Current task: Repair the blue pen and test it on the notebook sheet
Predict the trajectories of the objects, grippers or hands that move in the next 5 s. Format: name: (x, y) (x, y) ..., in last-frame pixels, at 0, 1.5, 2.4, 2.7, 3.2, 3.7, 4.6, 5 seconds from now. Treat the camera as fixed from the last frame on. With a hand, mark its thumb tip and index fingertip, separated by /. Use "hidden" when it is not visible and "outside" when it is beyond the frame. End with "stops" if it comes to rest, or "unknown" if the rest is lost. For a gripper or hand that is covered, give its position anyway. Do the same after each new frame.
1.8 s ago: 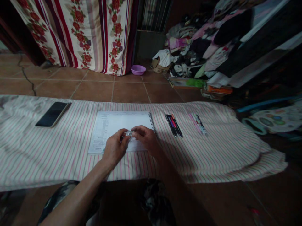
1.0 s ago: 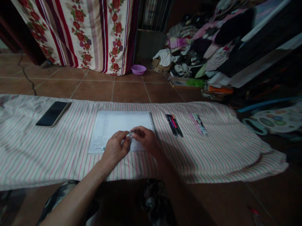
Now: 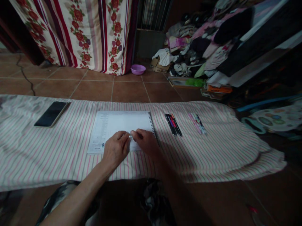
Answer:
blue patterned pen: (129, 137) (127, 135) (129, 135) (128, 136) (125, 214) hidden hidden hidden
left hand: (129, 139)/(131, 137) (126, 136)/(128, 137) (128, 137)/(130, 135) (126, 139)/(129, 135) (120, 225)/(132, 198) unknown
right hand: (132, 132)/(135, 141) (132, 133)/(130, 131) (132, 134)/(131, 133) (132, 136)/(131, 134) (133, 224)/(132, 204) unknown

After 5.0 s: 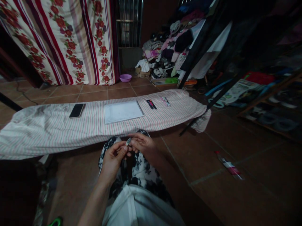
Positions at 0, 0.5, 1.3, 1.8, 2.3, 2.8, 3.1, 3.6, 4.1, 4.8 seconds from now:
right hand: (130, 141)/(127, 136) (129, 142)/(129, 142) (132, 142)/(129, 139) (132, 142)/(129, 139) (132, 142)/(129, 139) (131, 143)/(129, 140) (131, 142)/(130, 141) (131, 141)/(129, 139) (132, 141)/(128, 140) (131, 143)/(129, 143)

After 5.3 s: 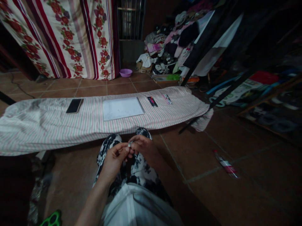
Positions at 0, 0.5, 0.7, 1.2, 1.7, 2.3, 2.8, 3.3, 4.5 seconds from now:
left hand: (132, 147)/(132, 147) (131, 147)/(132, 147) (132, 147)/(131, 146) (132, 147)/(131, 144) (131, 148)/(132, 147) (131, 150)/(133, 148) (131, 150)/(134, 148) (128, 152)/(129, 149) (126, 152)/(128, 149)
right hand: (131, 144)/(130, 142) (132, 143)/(129, 140) (131, 143)/(129, 142) (132, 142)/(129, 141) (132, 141)/(130, 141) (133, 142)/(130, 141) (133, 141)/(131, 141) (135, 138)/(132, 138) (135, 138)/(132, 138)

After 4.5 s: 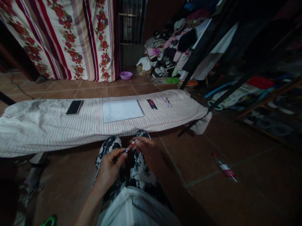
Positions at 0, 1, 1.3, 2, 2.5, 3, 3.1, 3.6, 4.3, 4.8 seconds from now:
blue patterned pen: (126, 151) (127, 152) (127, 152) (127, 152) (126, 152) (127, 151) (127, 151) (132, 147) (130, 146) (133, 152)
left hand: (127, 154)/(128, 151) (129, 154)/(131, 152) (129, 154)/(131, 152) (130, 154)/(131, 158) (127, 155)/(130, 151) (128, 154)/(132, 151) (129, 153)/(131, 150) (121, 155)/(130, 146) (126, 165)/(129, 149) (137, 190)/(140, 167)
right hand: (135, 140)/(132, 140) (136, 141)/(132, 140) (134, 144)/(131, 140) (135, 142)/(130, 140) (135, 141)/(130, 141) (135, 140)/(131, 140) (135, 139)/(132, 139) (141, 130)/(141, 133) (136, 129)/(132, 127) (136, 133)/(130, 133)

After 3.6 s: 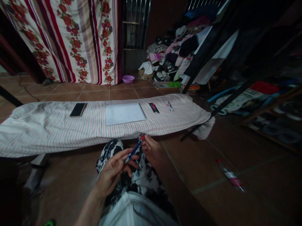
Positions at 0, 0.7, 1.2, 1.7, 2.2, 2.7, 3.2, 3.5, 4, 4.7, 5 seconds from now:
blue patterned pen: (134, 151) (132, 150) (136, 156) (137, 154) (152, 133) (152, 117) (146, 111) (144, 114) (142, 116) stops
left hand: (124, 158)/(133, 149) (129, 169)/(131, 152) (139, 194)/(143, 170) (142, 177)/(146, 164) (131, 155)/(132, 142) (126, 128)/(128, 125) (128, 123)/(130, 121) stops
right hand: (143, 134)/(143, 136) (138, 132)/(134, 131) (139, 136)/(133, 136) unknown

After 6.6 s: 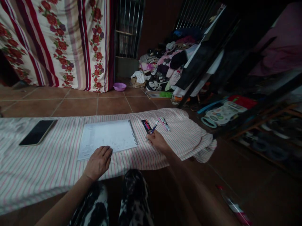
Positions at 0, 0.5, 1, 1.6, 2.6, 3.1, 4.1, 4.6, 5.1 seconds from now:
blue patterned pen: (153, 129) (152, 124) (150, 125) (150, 124) (149, 123) (148, 123) (149, 124) stops
right hand: (147, 135)/(148, 135) (154, 130)/(153, 129) (153, 129)/(152, 129) (153, 129)/(153, 129) (146, 130)/(146, 129) (146, 130)/(147, 129) (152, 131)/(149, 129) (151, 131)/(150, 129) (155, 132)/(152, 129)

